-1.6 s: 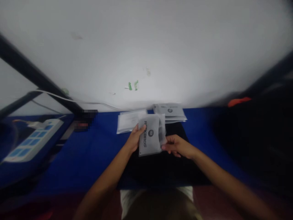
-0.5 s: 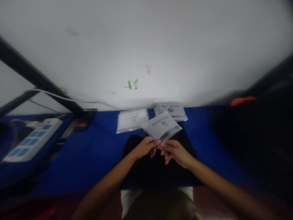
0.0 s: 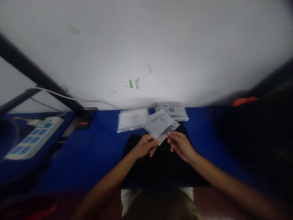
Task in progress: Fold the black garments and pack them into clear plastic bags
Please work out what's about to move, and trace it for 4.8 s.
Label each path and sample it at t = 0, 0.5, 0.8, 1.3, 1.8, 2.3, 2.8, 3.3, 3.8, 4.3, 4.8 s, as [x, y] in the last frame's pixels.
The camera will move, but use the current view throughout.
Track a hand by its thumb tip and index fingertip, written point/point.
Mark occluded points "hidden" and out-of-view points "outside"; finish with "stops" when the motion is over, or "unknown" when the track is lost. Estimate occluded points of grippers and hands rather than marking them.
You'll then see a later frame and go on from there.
frosted plastic bag with black garment inside: [160, 126] [161, 129] [161, 129] [156, 129] [167, 108] [169, 108] [173, 109] stops
black fabric garment: [161, 160] [161, 160] [161, 160] [161, 160] [161, 160] [161, 160] [161, 160] [171, 165] [171, 168] [167, 150] [167, 147]
left hand: [161, 141]/[158, 145] [157, 142]/[151, 151] [157, 142]/[151, 150] [155, 140]/[151, 147] [165, 154]/[163, 153] [165, 155]/[163, 152] [164, 154]/[162, 152] [138, 185]/[138, 174] [132, 157]/[133, 159] [142, 134]/[140, 134] [153, 129]/[153, 126]
right hand: [168, 132]/[169, 137] [182, 127]/[183, 130] [176, 136]/[178, 123] [165, 129]/[157, 121] [174, 113]/[170, 104] [163, 120]/[163, 108] [165, 120]/[166, 106] [192, 185]/[192, 178] [200, 170]/[198, 170] [186, 133]/[186, 132] [183, 130]/[180, 129]

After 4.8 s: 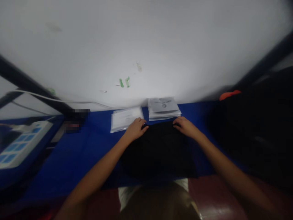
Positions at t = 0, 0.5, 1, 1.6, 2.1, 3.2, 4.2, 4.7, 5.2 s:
black fabric garment: [158, 142] [158, 142] [159, 142] [156, 149] [149, 149] [174, 147] [158, 138] [161, 144] [160, 143]
frosted plastic bag with logo: [127, 118] [127, 118] [127, 118] [127, 118] [127, 118] [127, 118] [128, 117] [128, 116] [134, 122]
left hand: [147, 127]/[147, 124] [145, 125]/[145, 125] [149, 130]/[149, 128] [144, 159]/[146, 157] [120, 146]/[118, 141] [168, 149]/[159, 134] [134, 126]/[136, 124] [122, 125]/[125, 123] [129, 131]/[130, 127]
right hand: [175, 126]/[173, 125] [180, 126]/[179, 126] [181, 128]/[179, 127] [178, 154]/[179, 157] [168, 147]/[168, 148] [187, 145]/[184, 131] [167, 148]/[160, 136] [169, 150]/[166, 139] [168, 146]/[164, 137]

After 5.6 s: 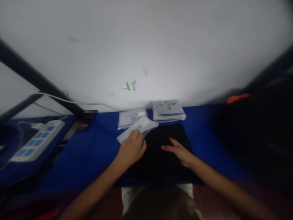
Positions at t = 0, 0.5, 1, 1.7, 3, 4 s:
black fabric garment: [159, 147] [166, 156] [165, 151] [162, 142] hidden [163, 141]
frosted plastic bag with logo: [138, 129] [146, 143] [154, 135] [149, 139] [155, 139] [153, 139]
left hand: [143, 142]/[143, 140] [159, 157]/[154, 161] [155, 164]/[151, 161] [160, 162]/[156, 161] [167, 164]/[166, 164] [154, 156]/[158, 154]
right hand: [162, 148]/[160, 139] [161, 153]/[158, 147] [164, 140]/[164, 135] [156, 140]/[158, 128] unknown

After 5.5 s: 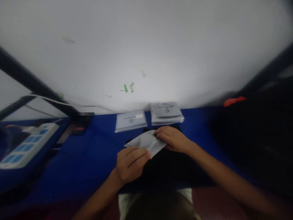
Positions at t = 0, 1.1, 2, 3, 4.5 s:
frosted plastic bag with logo: [146, 144] [164, 110] [167, 108] stops
black fabric garment: [163, 165] [163, 165] [161, 167] [165, 150] [178, 149]
left hand: [145, 155]/[150, 156] [155, 183]/[158, 156] [122, 188]/[127, 190] [147, 135]/[149, 133] [158, 152]/[161, 147]
right hand: [161, 143]/[156, 138] [162, 121]/[159, 110] unknown

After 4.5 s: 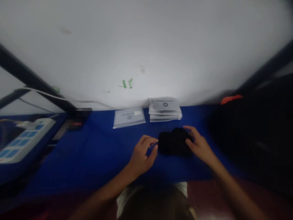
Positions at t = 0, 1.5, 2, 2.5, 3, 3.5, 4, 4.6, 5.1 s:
black fabric garment: [174, 142] [158, 149] [158, 146] [149, 145] [155, 158] [154, 151] [154, 146] [153, 142] [154, 142]
frosted plastic bag with logo: [130, 117] [130, 117] [133, 117] [133, 125] [136, 141] [143, 133] [142, 135] [145, 132] [143, 136]
left hand: [155, 147]/[158, 142] [124, 125]/[125, 125] [125, 127]/[129, 124] [132, 138]/[132, 139] [149, 151]/[143, 157] [144, 155]/[140, 156] [147, 163]/[143, 163] [141, 154]/[144, 155] [145, 158]/[148, 159]
right hand: [185, 140]/[182, 128] [160, 154]/[156, 140] [160, 149]/[157, 137] [151, 146]/[149, 136] [151, 154]/[149, 149] [153, 145]/[150, 138] [152, 136]/[152, 132] [152, 137]/[149, 131] [148, 139]/[147, 129]

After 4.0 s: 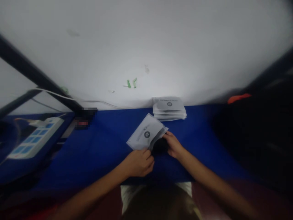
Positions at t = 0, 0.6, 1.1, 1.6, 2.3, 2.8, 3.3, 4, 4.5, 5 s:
black fabric garment: [159, 145] [157, 141] [159, 141] [158, 142] [158, 142] hidden hidden [155, 135] hidden hidden
frosted plastic bag with logo: [147, 134] [150, 132] [148, 135] [148, 137] [145, 138] [142, 143] [148, 141] [145, 139] [146, 143] [157, 132]
left hand: [153, 162]/[148, 162] [146, 153]/[149, 154] [150, 157]/[153, 158] [156, 155]/[159, 156] [157, 153]/[157, 153] [159, 161]/[155, 162] [159, 163]/[156, 164] [139, 151]/[144, 153] [128, 142]/[128, 144] [148, 140]/[147, 139]

